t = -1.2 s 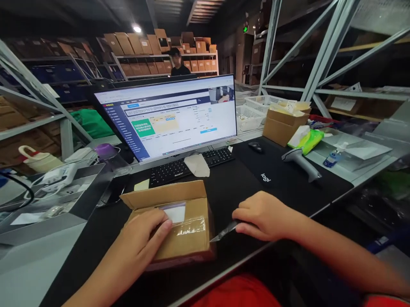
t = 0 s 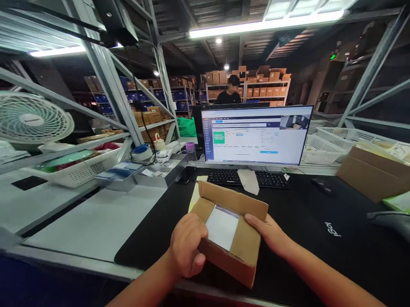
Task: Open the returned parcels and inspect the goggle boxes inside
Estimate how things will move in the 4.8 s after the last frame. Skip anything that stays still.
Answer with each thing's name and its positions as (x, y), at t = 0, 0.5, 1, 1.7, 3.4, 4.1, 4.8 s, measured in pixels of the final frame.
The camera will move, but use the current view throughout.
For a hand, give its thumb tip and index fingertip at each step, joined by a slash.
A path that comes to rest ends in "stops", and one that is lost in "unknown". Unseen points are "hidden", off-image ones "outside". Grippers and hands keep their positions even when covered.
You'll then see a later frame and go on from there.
small brown cardboard parcel: (227, 235) (208, 251) (186, 245) (159, 239) (167, 223) (161, 237) (162, 247)
black utility knife: (259, 210) (242, 223) (243, 250) (205, 234) hidden hidden hidden
left hand: (202, 256)/(207, 242) (193, 214)/(195, 213) unknown
right hand: (247, 213)/(239, 213) (228, 244)/(239, 213) (235, 277)/(231, 226) (214, 233)/(214, 235) (285, 177)/(287, 177) (170, 222)/(173, 230) (201, 264)/(181, 212)

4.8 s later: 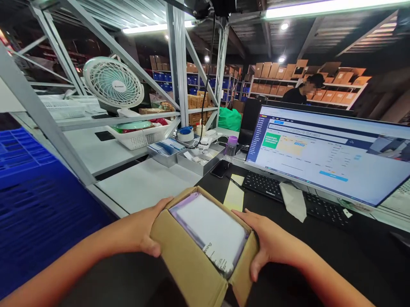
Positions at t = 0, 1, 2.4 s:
small brown cardboard parcel: (204, 246) (257, 234) (302, 216)
left hand: (165, 253)/(175, 197) (251, 213)/(239, 168) (309, 207)/(304, 171)
right hand: (249, 293)/(225, 214) (284, 302)/(293, 218) (330, 236)/(317, 231)

